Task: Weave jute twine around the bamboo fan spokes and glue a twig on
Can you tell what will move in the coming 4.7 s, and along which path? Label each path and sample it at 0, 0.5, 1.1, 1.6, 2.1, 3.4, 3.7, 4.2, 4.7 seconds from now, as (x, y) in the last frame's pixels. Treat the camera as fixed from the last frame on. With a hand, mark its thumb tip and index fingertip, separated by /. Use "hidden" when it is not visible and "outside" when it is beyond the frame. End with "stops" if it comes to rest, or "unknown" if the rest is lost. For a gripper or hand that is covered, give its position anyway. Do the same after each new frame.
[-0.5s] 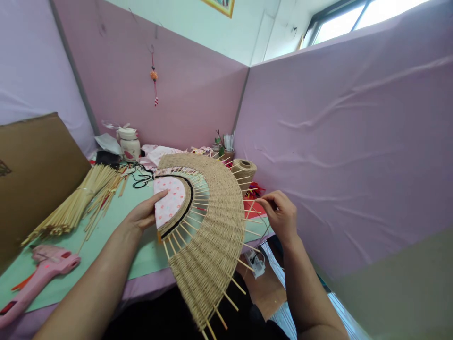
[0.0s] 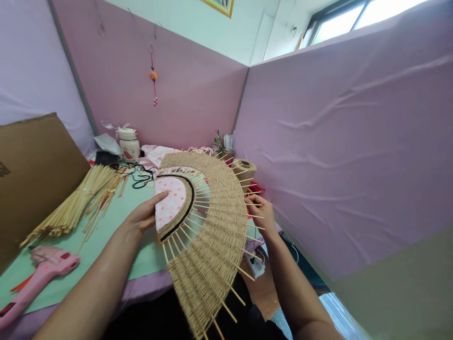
woven jute and bamboo fan: (213, 213) (213, 215) (214, 216) (214, 220) (214, 221) (184, 160) (168, 153) (165, 153) (153, 148)
jute twine strand: (254, 230) (267, 221) (253, 216) (254, 207) (255, 205) (229, 244) stops
left hand: (172, 195)/(177, 191) (172, 198)/(179, 195) (172, 199)/(179, 196) (173, 201)/(180, 200) (174, 202)/(182, 202) (156, 188)/(158, 177) (155, 187)/(157, 177) (151, 185)/(153, 175) (143, 184)/(146, 175)
right hand: (244, 199)/(245, 205) (262, 188)/(263, 194) (249, 188)/(250, 192) (255, 184)/(257, 177) (257, 176)/(260, 174) (221, 183)/(220, 172) (248, 164)/(243, 153) (242, 167)/(250, 150) (232, 196)/(240, 197)

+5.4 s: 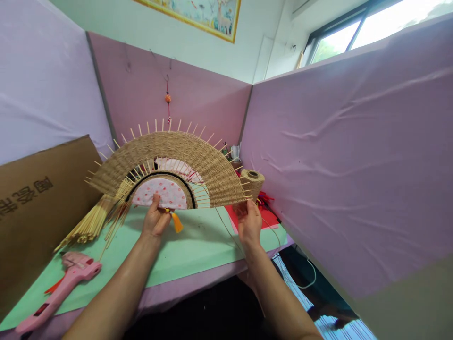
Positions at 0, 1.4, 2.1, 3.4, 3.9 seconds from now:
woven jute and bamboo fan: (170, 161) (168, 190) (191, 226) (194, 230) (194, 230)
left hand: (156, 194)/(159, 185) (131, 220)/(128, 210) (160, 226)/(163, 220) (159, 231)/(161, 225) (159, 232)/(162, 226)
right hand: (249, 200)/(246, 201) (229, 194)/(223, 190) (209, 233)/(201, 235) (216, 247)/(205, 248) (219, 255)/(209, 254)

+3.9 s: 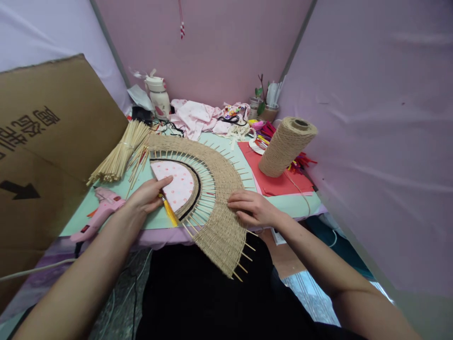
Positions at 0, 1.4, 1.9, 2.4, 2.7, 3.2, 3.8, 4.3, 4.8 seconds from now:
woven jute and bamboo fan: (211, 183) (209, 173) (208, 173) (208, 174) (205, 164) (204, 165) (205, 165) (204, 171) (206, 177)
left hand: (175, 180)/(178, 174) (172, 172)/(175, 165) (171, 172)/(175, 165) unknown
right hand: (237, 212)/(227, 209) (230, 213)/(221, 208) (227, 219)/(215, 211) (235, 226)/(222, 215) (233, 224)/(221, 212) (228, 232)/(218, 219) (238, 212)/(229, 203) (234, 199)/(224, 193) (232, 189)/(224, 186)

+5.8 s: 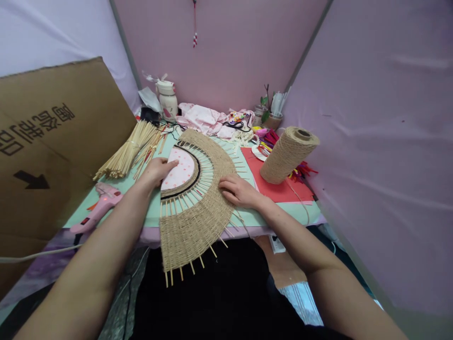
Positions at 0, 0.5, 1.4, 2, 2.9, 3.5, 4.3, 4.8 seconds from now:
woven jute and bamboo fan: (211, 187) (211, 187) (212, 188) (212, 187) (199, 205) stops
left hand: (181, 163)/(177, 166) (180, 163)/(178, 165) (181, 163)/(178, 165) (182, 164)/(178, 163) (174, 169)/(173, 168) (173, 166)/(170, 161) stops
right hand: (223, 192)/(217, 190) (223, 188)/(216, 186) (239, 204)/(229, 201) (238, 186)/(229, 186) (225, 178)/(218, 177) (229, 174)/(222, 175) (226, 167)/(218, 167) (216, 161)/(208, 160)

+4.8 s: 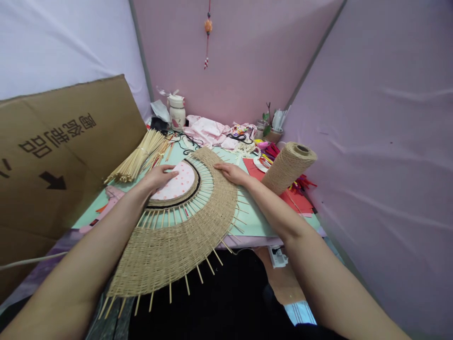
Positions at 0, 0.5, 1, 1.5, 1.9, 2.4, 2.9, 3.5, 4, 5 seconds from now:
woven jute and bamboo fan: (202, 211) (209, 184) (214, 167) (200, 176) (207, 176) (216, 175) (216, 174) (225, 177) (221, 181) (216, 186)
jute twine strand: (229, 248) (229, 248) (254, 183) outside (242, 185) (251, 194) (248, 196) (256, 157) (269, 189) (253, 200)
left hand: (180, 174)/(176, 169) (171, 154)/(169, 150) (177, 150)/(177, 145) (187, 158)/(198, 159) unknown
right hand: (219, 170)/(212, 169) (285, 147)/(272, 144) (268, 176)/(253, 184) outside (244, 130)/(241, 127) (248, 142)/(245, 134) (252, 129)/(254, 135) (247, 109)/(246, 119) (256, 108)/(264, 106) (262, 90)/(271, 91)

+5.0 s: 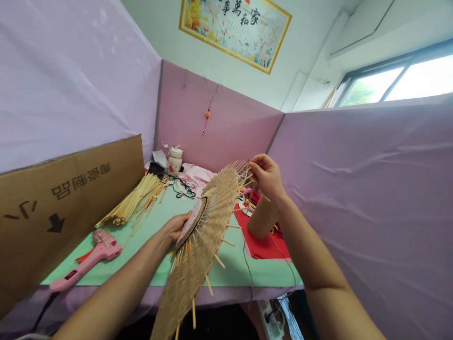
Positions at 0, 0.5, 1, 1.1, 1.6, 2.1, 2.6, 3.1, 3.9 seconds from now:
woven jute and bamboo fan: (209, 230) (195, 222) (195, 209) stops
jute twine strand: (246, 241) (232, 229) (236, 236) (236, 237) (241, 239) (247, 238) (257, 244) (247, 234) (238, 220)
left hand: (195, 213)/(205, 216) (196, 210)/(201, 212) (190, 169)/(199, 167) (191, 162)/(202, 160) (211, 177)/(210, 175) (230, 172)/(221, 170) (224, 174)/(222, 172) (223, 174)/(222, 172) (231, 172)/(228, 171)
right hand: (248, 163)/(253, 163) (229, 170)/(230, 162) (219, 171)/(216, 174) (219, 172)/(215, 175) (224, 174)/(224, 166) (227, 172)/(225, 174) (239, 171)/(238, 172) (234, 156)/(233, 159) (230, 172)/(231, 176)

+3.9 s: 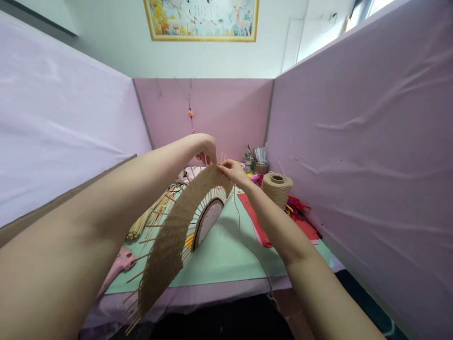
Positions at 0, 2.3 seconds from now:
jute twine strand: (238, 212) (271, 264)
right hand: (217, 166)/(220, 169) (225, 150)/(223, 151)

